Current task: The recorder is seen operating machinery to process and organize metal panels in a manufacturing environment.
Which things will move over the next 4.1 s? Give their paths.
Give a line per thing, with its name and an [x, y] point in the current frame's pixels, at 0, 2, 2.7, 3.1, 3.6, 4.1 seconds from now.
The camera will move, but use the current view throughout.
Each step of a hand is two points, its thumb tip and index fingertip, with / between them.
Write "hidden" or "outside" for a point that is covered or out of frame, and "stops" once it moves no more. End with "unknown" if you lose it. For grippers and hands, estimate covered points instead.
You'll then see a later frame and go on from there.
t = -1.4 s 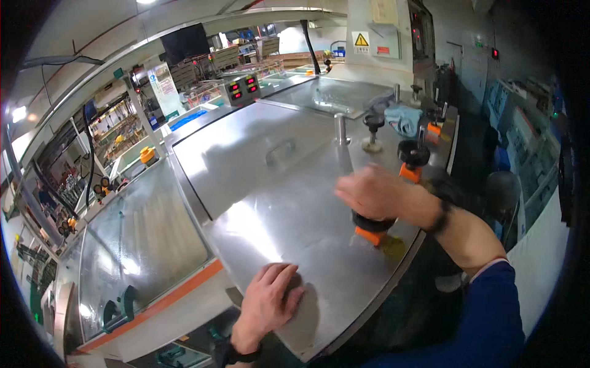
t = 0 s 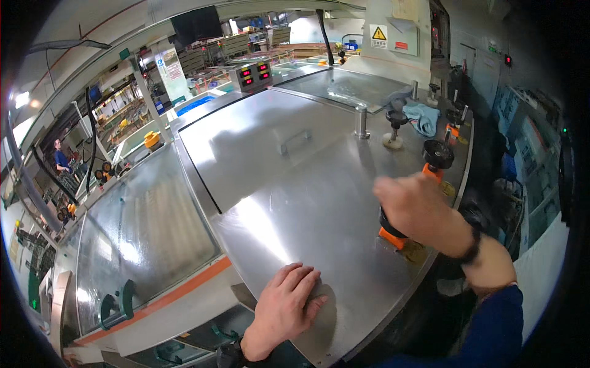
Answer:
black handwheel with metal crank: [395, 222] [404, 213] stops
left hand: [324, 297]/[317, 273] [315, 294]/[299, 273] [315, 293]/[302, 272] [310, 293]/[298, 273] [308, 292]/[298, 271] [299, 294]/[283, 276]
right hand: [389, 195]/[393, 198] [427, 122]/[421, 118] [427, 118]/[429, 128] [435, 119]/[432, 123] [439, 133]/[441, 139] [453, 102]/[453, 94]

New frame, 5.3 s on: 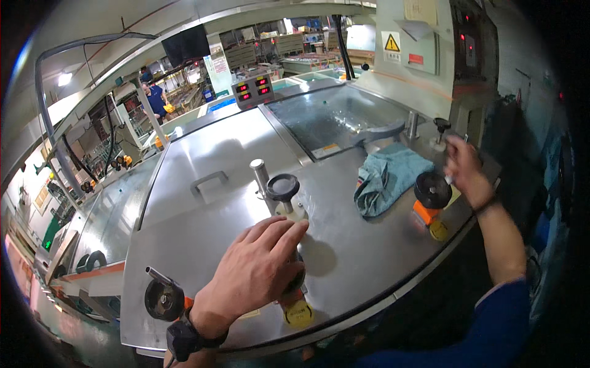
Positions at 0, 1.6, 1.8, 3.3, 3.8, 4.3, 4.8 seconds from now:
left hand: [301, 265]/[305, 226] [263, 324]/[261, 318] [263, 324]/[260, 318] [239, 310]/[232, 309] [236, 318]/[233, 316] [247, 313]/[244, 311] [243, 324]/[238, 323]
right hand: [447, 141]/[449, 152] [462, 167]/[462, 178] [463, 159]/[461, 167] [450, 128]/[448, 135] [476, 125]/[475, 131] [451, 131]/[457, 141] [486, 133]/[487, 143]

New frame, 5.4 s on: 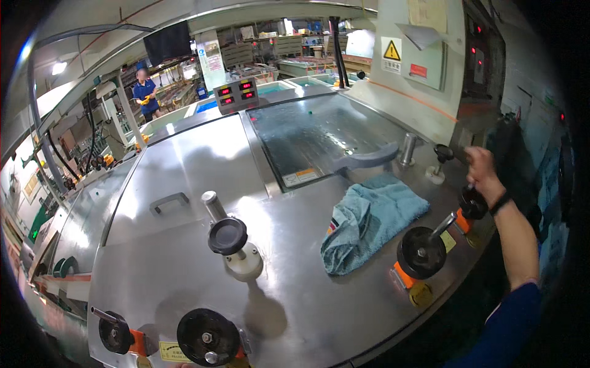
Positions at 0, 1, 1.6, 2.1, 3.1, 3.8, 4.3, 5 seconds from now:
right hand: [470, 146]/[471, 158] [490, 177]/[487, 178] [490, 196]/[488, 175] [485, 207]/[479, 194] [482, 202]/[477, 201] [479, 200]/[473, 182] [488, 196]/[487, 191] [479, 192]/[470, 184]

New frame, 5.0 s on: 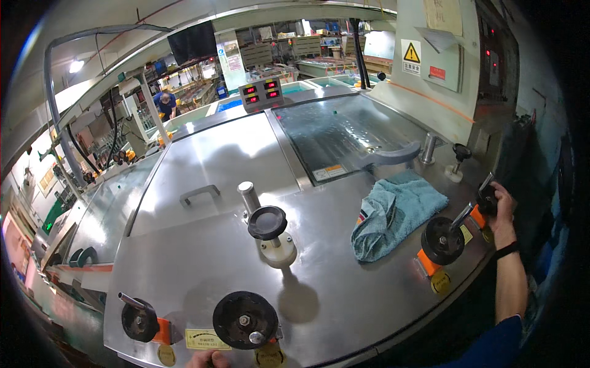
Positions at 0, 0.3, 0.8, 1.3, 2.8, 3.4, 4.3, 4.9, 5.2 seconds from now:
left hand: [215, 352]/[214, 349] [214, 353]/[214, 349] [217, 352]/[217, 349] [236, 363]/[233, 362] [121, 340]/[120, 332] stops
right hand: [495, 190]/[487, 182] [500, 192]/[495, 183] [514, 181]/[512, 177] [463, 217]/[463, 201] [297, 318]/[316, 288] [302, 314]/[318, 296] [280, 315]/[297, 294] [273, 288]/[276, 284] [283, 276]/[283, 281]

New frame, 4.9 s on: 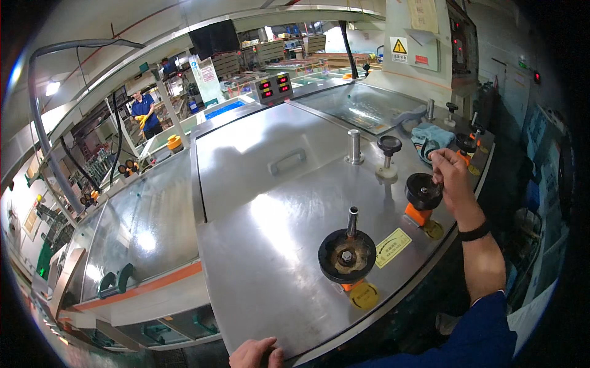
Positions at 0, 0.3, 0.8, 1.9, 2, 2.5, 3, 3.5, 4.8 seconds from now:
left hand: [277, 349]/[274, 340] [278, 349]/[275, 341] [276, 349]/[274, 341] [273, 352]/[272, 345] [274, 352]/[272, 346] [274, 355]/[275, 350] [179, 362]/[182, 359] outside/[167, 367] unknown
right hand: [434, 155]/[430, 158] [432, 151]/[431, 157] [436, 147]/[435, 152] [444, 148]/[439, 153] [450, 148]/[445, 152] [458, 158]/[453, 157] [399, 193]/[396, 189] [349, 236]/[339, 231] [64, 306]/[63, 297]

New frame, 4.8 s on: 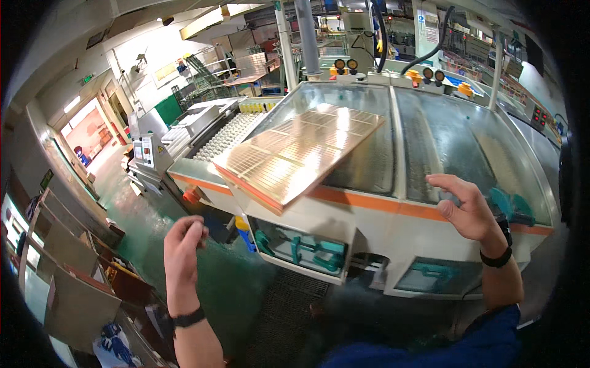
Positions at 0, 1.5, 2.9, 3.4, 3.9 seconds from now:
copper circuit panel: [302, 150] [268, 159] [272, 149] [274, 150] [277, 149]
copper circuit panel: hidden [315, 161] [313, 162] [313, 167] [302, 154]
stack of copper circuit panels: [299, 158] [293, 157] [295, 155] [296, 158] [282, 149]
left hand: [198, 225]/[203, 222] [233, 141]/[238, 144] [255, 155]/[252, 159] [270, 155]/[272, 145] [276, 154]/[277, 144]
right hand: [439, 203]/[434, 180] [312, 178]/[329, 189] [315, 184]/[333, 190] [314, 190]/[331, 192] [295, 176]/[305, 186]

